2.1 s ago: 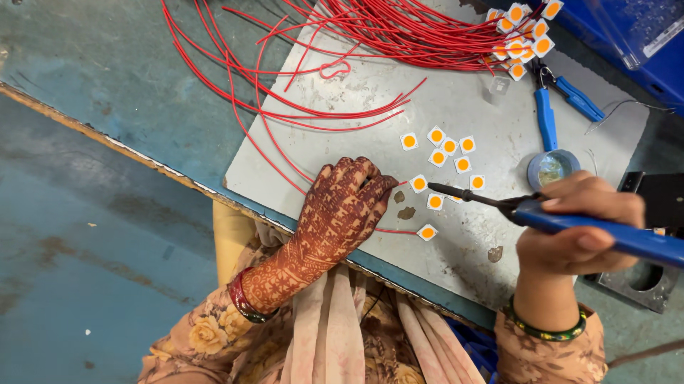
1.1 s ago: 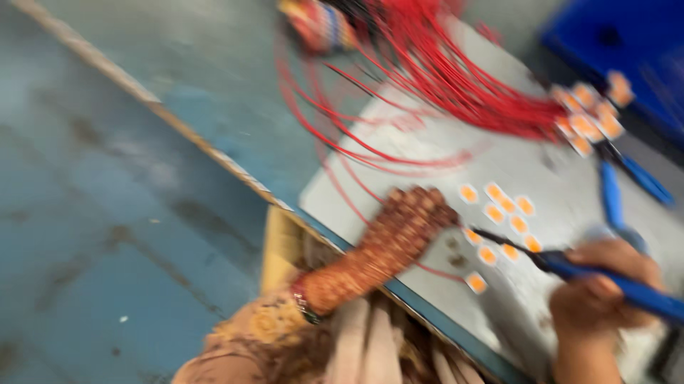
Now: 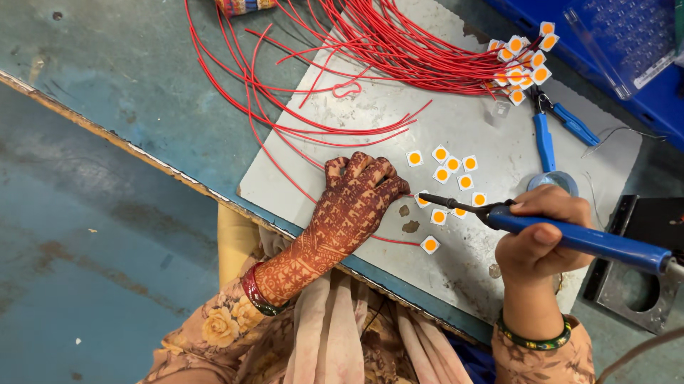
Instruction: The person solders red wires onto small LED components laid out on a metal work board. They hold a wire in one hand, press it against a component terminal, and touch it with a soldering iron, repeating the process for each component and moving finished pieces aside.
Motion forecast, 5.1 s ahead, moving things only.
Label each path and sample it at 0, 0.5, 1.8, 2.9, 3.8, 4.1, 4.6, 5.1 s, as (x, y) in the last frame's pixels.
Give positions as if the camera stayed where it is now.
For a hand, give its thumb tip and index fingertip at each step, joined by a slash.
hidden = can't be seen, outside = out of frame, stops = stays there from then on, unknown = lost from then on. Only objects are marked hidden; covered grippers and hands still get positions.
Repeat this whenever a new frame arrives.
blue soldering iron: (545, 228) (539, 228) (567, 234) (605, 253) (595, 248) (562, 241) (547, 243) (545, 243)
thin red wire: (282, 137) (283, 137) (281, 136) (294, 158) stops
left hand: (388, 199)/(404, 188) (389, 199)/(405, 189) (390, 198)/(406, 190) (429, 227)/(443, 205) (395, 204)/(396, 192) (397, 213)/(402, 198) stops
right hand: (547, 236)/(537, 209) (537, 238)/(533, 211) (595, 248)/(584, 219) (677, 277)/(623, 262) (662, 277)/(620, 243) (584, 264)/(584, 216) (541, 251)/(536, 216) (536, 252)/(530, 215)

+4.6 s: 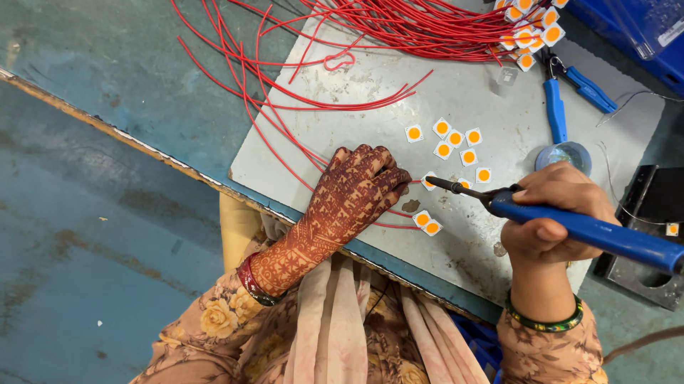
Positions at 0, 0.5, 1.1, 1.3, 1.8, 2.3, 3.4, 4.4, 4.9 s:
blue soldering iron: (556, 219) (554, 219) (547, 218) (541, 220) (559, 219) (546, 215) (637, 220) (622, 205) (610, 216)
white and orange square LED: (430, 180) (430, 180) (430, 180) (430, 180) (430, 180) (430, 180) (434, 201) (432, 208) (431, 210)
white and orange square LED: (464, 186) (464, 186) (464, 186) (464, 186) (464, 186) (464, 186) (464, 186) (439, 184) (427, 183)
left hand: (401, 195)/(406, 178) (401, 194)/(404, 178) (402, 194)/(404, 178) (401, 194)/(403, 177) (401, 195)/(404, 179) (402, 194)/(404, 180) (395, 208)/(403, 193) (448, 186)/(468, 167) (406, 176)/(412, 159)
right hand: (548, 227)/(544, 191) (543, 229)/(538, 190) (534, 222)/(530, 186) (522, 229)/(519, 193) (557, 234)/(557, 191) (535, 220)/(531, 185) outside/(655, 231) (678, 227)/(624, 216) (658, 252)/(620, 225)

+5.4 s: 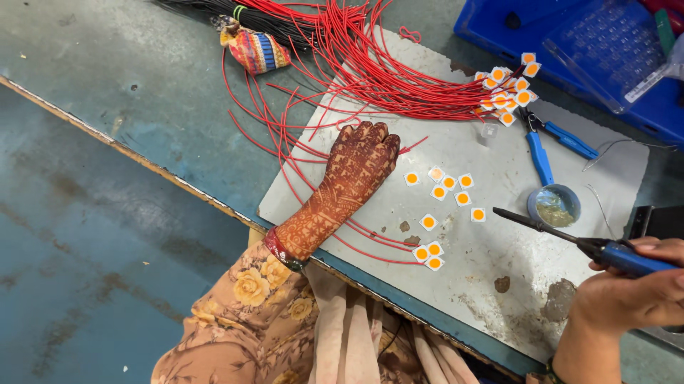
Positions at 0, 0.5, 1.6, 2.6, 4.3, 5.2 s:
blue soldering iron: (615, 255) (613, 260) (621, 283) (543, 249) (533, 247) hidden
thin red wire: (305, 149) (294, 160) (301, 177) stops
left hand: (392, 151)/(387, 147) (395, 193)/(398, 173) (401, 238)/(414, 222) (409, 242)/(416, 222) (415, 244)/(423, 225) (410, 247)/(421, 229)
right hand: (671, 294)/(637, 265) (681, 290)/(640, 266) (674, 316)/(668, 272) (539, 254)/(538, 227) (503, 236)/(512, 221) unknown

